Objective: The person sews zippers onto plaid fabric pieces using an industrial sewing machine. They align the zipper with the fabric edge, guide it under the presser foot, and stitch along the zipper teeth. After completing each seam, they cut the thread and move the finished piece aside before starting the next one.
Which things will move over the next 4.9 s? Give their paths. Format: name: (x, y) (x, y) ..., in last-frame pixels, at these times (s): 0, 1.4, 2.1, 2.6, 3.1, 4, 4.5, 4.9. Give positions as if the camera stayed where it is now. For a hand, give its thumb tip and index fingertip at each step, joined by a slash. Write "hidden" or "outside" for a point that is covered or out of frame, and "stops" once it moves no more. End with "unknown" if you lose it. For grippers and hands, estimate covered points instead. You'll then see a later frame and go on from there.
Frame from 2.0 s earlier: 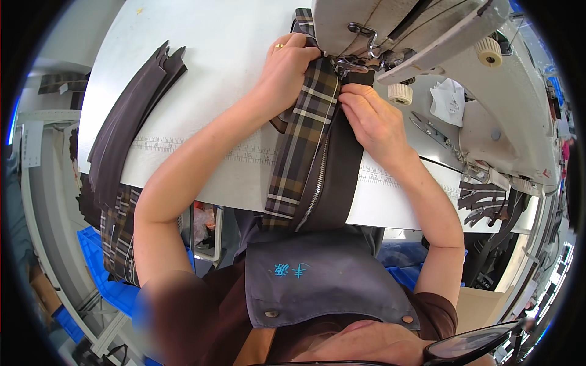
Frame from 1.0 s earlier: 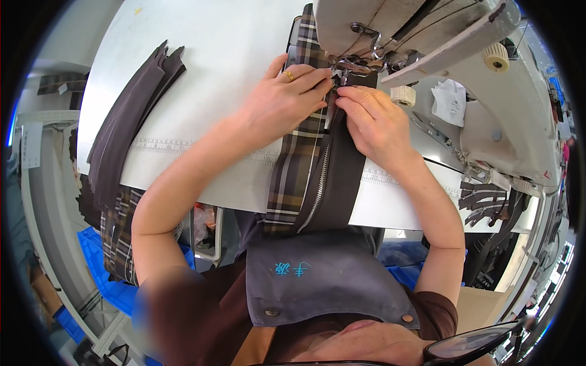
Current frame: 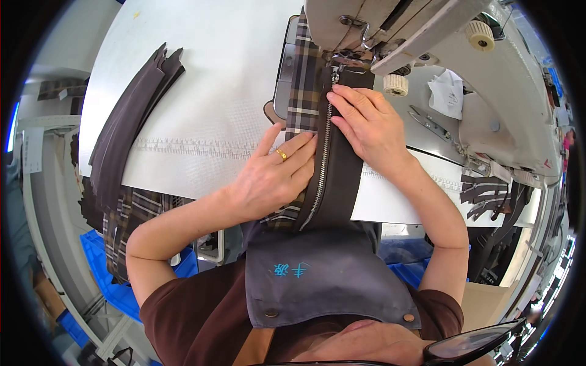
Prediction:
plaid fabric panel with zipper: (313, 133) (321, 126) (311, 138) (305, 141) (312, 138) (319, 139) stops
dark brown lining strip: (125, 116) (100, 150) (114, 138) (237, 189) (266, 162) (289, 145) stops
left hand: (301, 173)/(309, 156) (140, 108)/(134, 100) (128, 110)/(129, 100) (221, 213)/(246, 184) (267, 143)/(293, 118) (299, 96)/(320, 83) (291, 105)/(327, 83) (288, 110)/(330, 89)
right hand: (336, 118)/(334, 97) (342, 116)/(337, 92) (336, 117)/(333, 94) (334, 117)/(331, 96) (335, 121)/(332, 98) (331, 125)/(334, 100) (332, 124)/(334, 101) (352, 78)/(351, 66)

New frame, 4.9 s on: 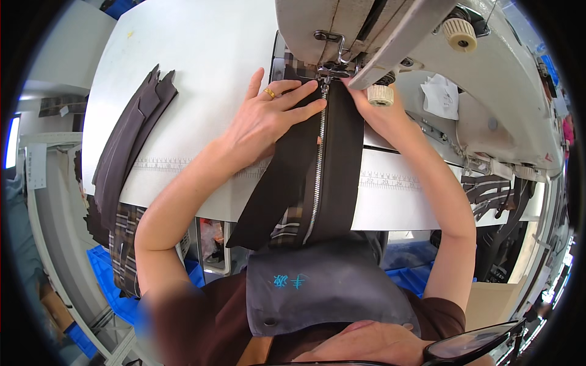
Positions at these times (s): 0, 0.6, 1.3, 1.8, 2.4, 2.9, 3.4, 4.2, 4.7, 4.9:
left hand: (282, 124)/(321, 101) (295, 129)/(321, 102) (280, 123)/(322, 101) (279, 123)/(321, 101) (273, 122)/(320, 97) (284, 116)/(320, 96) (276, 119)/(320, 95) (279, 120)/(320, 96) (275, 117)/(322, 95) (274, 117)/(321, 95)
right hand: (343, 88)/(341, 76) (353, 87)/(354, 85) (357, 93)/(362, 87) (343, 106)/(342, 86) (373, 121)/(374, 94) (565, 151)/(562, 148) (557, 165)/(555, 158) (345, 88)/(348, 86) (348, 70)/(339, 79) (338, 81)/(338, 83)

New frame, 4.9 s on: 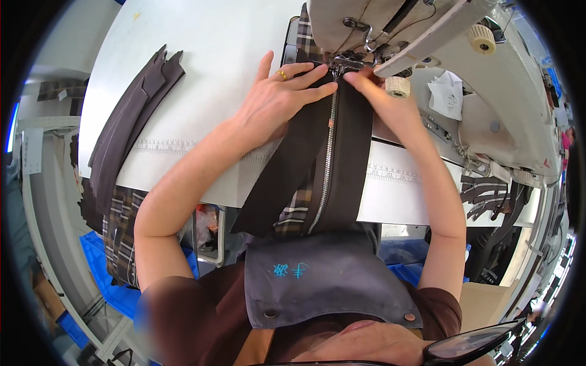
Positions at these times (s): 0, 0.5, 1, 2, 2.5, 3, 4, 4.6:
plaid fabric panel with zipper: (328, 141) (329, 142) (329, 143) (326, 152) (328, 172) (330, 172) (329, 167) (331, 159)
dark brown lining strip: (291, 151) (292, 152) (291, 152) (292, 140) (303, 153) (304, 153) (310, 151) (307, 146)
left hand: (283, 103)/(333, 85) (286, 109)/(333, 95) (297, 109)/(333, 94) (298, 117)/(305, 64) (280, 214)/(295, 196) (284, 210)/(302, 192) (286, 188)/(312, 178) (315, 113)/(327, 94)
right hand: (351, 73)/(350, 75) (344, 80)/(345, 70) (348, 84)/(347, 71) (362, 133)/(360, 92) (365, 216)/(336, 204) (332, 209)/(326, 191) (336, 214)/(324, 196) (334, 222)/(323, 202)

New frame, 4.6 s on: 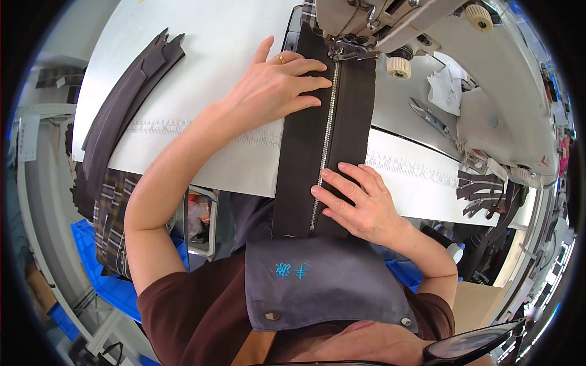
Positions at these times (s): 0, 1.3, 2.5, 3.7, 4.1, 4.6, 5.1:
plaid fabric panel with zipper: (326, 146) (332, 91) (329, 92) (328, 94) (324, 90) stops
dark brown lining strip: (302, 133) (311, 59) (314, 38) (313, 35) (310, 25) stops
left hand: (312, 100)/(324, 81) (316, 100)/(327, 76) (312, 76)/(323, 63) (320, 74)/(328, 63) (324, 62)/(323, 59) stops
right hand: (328, 212)/(317, 190) (347, 143)/(328, 123) (345, 75)/(342, 70) (349, 84)/(345, 73) (322, 132)/(324, 100) (323, 109)/(321, 94) (326, 122)/(316, 103)

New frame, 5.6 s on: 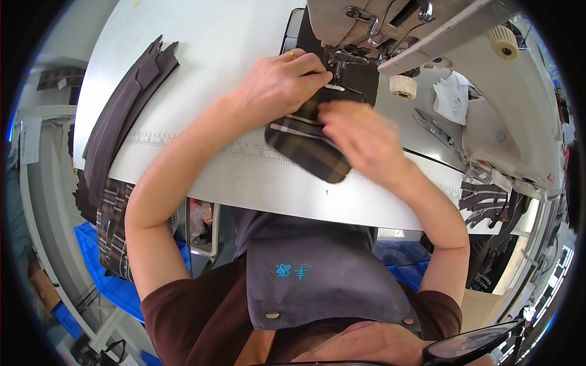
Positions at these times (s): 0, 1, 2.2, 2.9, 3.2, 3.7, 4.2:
plaid fabric panel with zipper: (325, 101) (324, 96) (327, 90) (244, 142) (245, 148) (240, 155) (278, 124)
dark brown lining strip: (309, 38) (311, 37) (309, 44) (215, 134) (218, 145) (214, 153) (258, 127)
metal thread snips: (435, 129) (435, 129) (435, 129) (445, 135) (306, 185) (349, 130) (434, 149)
left hand: (308, 83)/(328, 75) (306, 73)/(325, 69) (300, 59)/(311, 48) (256, 222)/(253, 221) (260, 219)/(264, 214) (240, 226)/(253, 213) (266, 58)/(252, 68)
right hand: (334, 131)/(322, 111) (359, 91)/(338, 75) (395, 115)/(394, 93) (433, 127)/(440, 118) (325, 176)/(326, 163) (361, 136)/(365, 122) (289, 208)/(273, 178)

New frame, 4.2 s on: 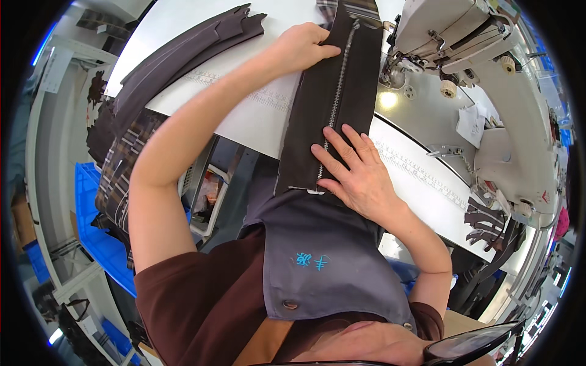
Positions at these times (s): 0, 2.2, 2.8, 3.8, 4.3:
plaid fabric panel with zipper: (334, 105) (346, 101) (326, 112) (371, 118) (371, 117)
right hand: (322, 183)/(317, 150) (381, 99)/(383, 85) (369, 166)/(356, 142) (408, 96)/(407, 85) (409, 103)/(410, 101)

